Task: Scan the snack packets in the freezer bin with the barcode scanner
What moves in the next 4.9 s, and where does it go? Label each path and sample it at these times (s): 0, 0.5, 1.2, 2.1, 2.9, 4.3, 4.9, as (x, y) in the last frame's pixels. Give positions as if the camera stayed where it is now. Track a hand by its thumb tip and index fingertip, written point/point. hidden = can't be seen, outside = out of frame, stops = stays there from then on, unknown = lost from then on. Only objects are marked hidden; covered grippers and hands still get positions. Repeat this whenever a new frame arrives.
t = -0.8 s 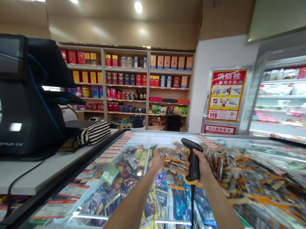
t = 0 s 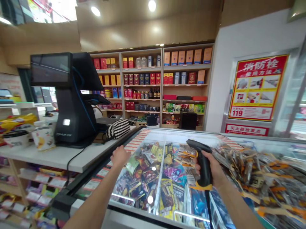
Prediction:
black and yellow barcode scanner: (203, 163) (190, 171) (195, 171) (209, 162) (150, 151) (106, 132) (135, 162)
clear snack packet with orange edges: (120, 155) (138, 151) (162, 148) (182, 153) hidden hidden hidden
left hand: (132, 151)/(128, 148) (139, 151)/(135, 148) (160, 147)/(158, 145) (185, 155)/(182, 151) (146, 146)/(153, 147) (108, 129)/(116, 126) (141, 156)/(143, 158)
right hand: (201, 152)/(197, 157) (187, 159)/(183, 164) (192, 157)/(187, 162) (208, 151)/(204, 153) (147, 145)/(148, 147) (193, 149)/(194, 148) (197, 150)/(200, 142)

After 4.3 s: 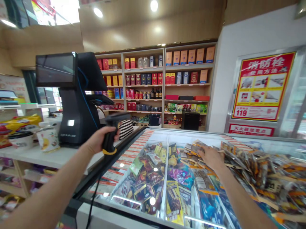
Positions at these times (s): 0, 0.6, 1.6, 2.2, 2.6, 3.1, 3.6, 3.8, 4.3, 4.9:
black and yellow barcode scanner: (111, 132) (142, 163) (160, 155) (156, 155) (156, 153) (156, 154) (143, 147) (139, 148) (104, 154) (107, 158)
clear snack packet with orange edges: (197, 149) (200, 148) (194, 133) (189, 135) (190, 134) (193, 134) (188, 136) (182, 137) (156, 149) hidden
left hand: (114, 129)/(121, 126) (148, 157)/(149, 159) (162, 151)/(166, 153) (160, 152)/(160, 158) (160, 151)/(161, 156) (158, 148)/(162, 155) (147, 139)/(149, 146) (143, 139)/(144, 147) (110, 144)/(112, 150) (113, 148)/(116, 153)
right hand: (200, 149)/(200, 148) (204, 151)/(206, 142) (196, 135)/(196, 133) (191, 136)/(192, 132) (193, 135)/(193, 131) (196, 134)/(196, 131) (190, 137)/(190, 133) (184, 139)/(183, 135) (158, 148)/(157, 146) (164, 143)/(163, 141)

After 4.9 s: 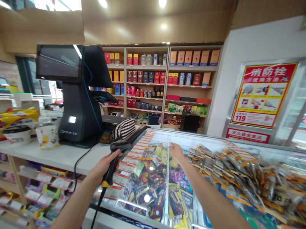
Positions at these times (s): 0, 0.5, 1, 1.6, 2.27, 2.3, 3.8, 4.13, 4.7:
black and yellow barcode scanner: (114, 161) (143, 163) (148, 164) (154, 169) (152, 172) (151, 172) (102, 167) (110, 168) (142, 170)
clear snack packet with orange edges: hidden (194, 151) (196, 147) (195, 150) (197, 151) (197, 151) (157, 154) (153, 154) hidden
left hand: (121, 151)/(122, 156) (149, 154)/(148, 163) (154, 154)/(155, 161) (159, 156)/(162, 166) (157, 158)/(162, 168) (156, 158)/(162, 167) (109, 154)/(112, 159) (117, 156)/(119, 165) (149, 157)/(150, 167)
right hand: (169, 147)/(168, 145) (195, 155)/(196, 150) (202, 151)/(203, 150) (196, 158)/(198, 155) (199, 157)/(201, 155) (199, 157)/(201, 155) (160, 155)/(157, 153) (165, 152)/(164, 147) (198, 156)/(197, 148)

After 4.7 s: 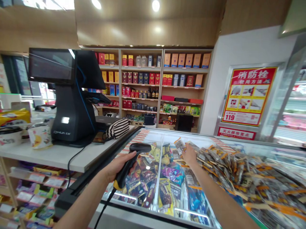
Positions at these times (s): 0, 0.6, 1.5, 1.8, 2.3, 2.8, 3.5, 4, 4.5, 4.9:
black and yellow barcode scanner: (130, 163) (141, 164) (132, 153) (119, 154) (114, 156) (134, 160) (141, 165) (142, 162) (149, 161) (149, 162)
clear snack packet with orange edges: (180, 146) (182, 148) (175, 150) (161, 153) (148, 150) hidden hidden hidden hidden hidden
left hand: (137, 152)/(138, 161) (146, 152)/(150, 159) (138, 144)/(138, 150) (126, 143)/(125, 151) (120, 145)/(121, 153) (140, 150)/(141, 157) (147, 155)/(149, 164) (149, 152)/(149, 159) (155, 152)/(155, 158) (155, 153)/(156, 159)
right hand: (184, 151)/(185, 144) (182, 156)/(184, 154) (177, 157)/(179, 154) (163, 156)/(163, 154) (152, 152)/(152, 151) (178, 154)/(179, 146) (186, 150)/(185, 150) stops

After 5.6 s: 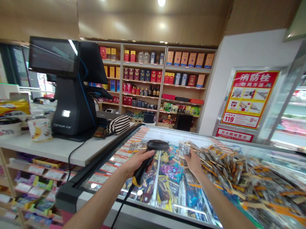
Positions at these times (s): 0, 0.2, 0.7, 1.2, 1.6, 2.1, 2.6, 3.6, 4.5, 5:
black and yellow barcode scanner: (148, 160) (147, 161) (147, 161) (141, 155) (118, 158) (127, 157) (145, 160) (145, 160) (143, 164) (144, 161)
clear snack packet with orange edges: (185, 151) (186, 149) (186, 148) (183, 149) (159, 150) hidden hidden hidden hidden hidden
clear snack packet with orange edges: hidden hidden hidden hidden hidden hidden (185, 156) (185, 149) hidden hidden
left hand: (154, 151)/(153, 160) (154, 151)/(154, 161) (155, 153)/(153, 160) (147, 147)/(146, 155) (127, 148)/(125, 156) (135, 148)/(134, 156) (153, 151)/(151, 158) (152, 151)/(152, 158) stops
right hand: (186, 155)/(186, 152) (186, 153)/(186, 150) (187, 153)/(186, 149) (184, 153)/(183, 149) (158, 153)/(157, 150) (170, 147)/(171, 145) (185, 162)/(183, 149) (189, 154)/(190, 152) unknown

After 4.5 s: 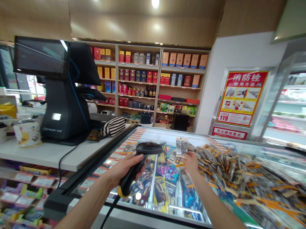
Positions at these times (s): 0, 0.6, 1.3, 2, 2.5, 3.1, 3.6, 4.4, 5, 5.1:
black and yellow barcode scanner: (137, 166) (137, 163) (139, 162) (138, 162) (140, 161) (136, 160) (131, 163) (108, 165) (115, 165) (124, 166)
clear snack packet with orange edges: hidden hidden (183, 146) (181, 147) (182, 147) (178, 152) (176, 154) (155, 151) hidden hidden
left hand: (144, 155)/(145, 162) (144, 153)/(145, 161) (145, 152)/(146, 160) (145, 153)/(145, 160) (146, 152)/(146, 159) (142, 151)/(142, 158) (137, 156)/(138, 163) (116, 154)/(117, 163) (122, 155)/(123, 163) (130, 157)/(131, 165)

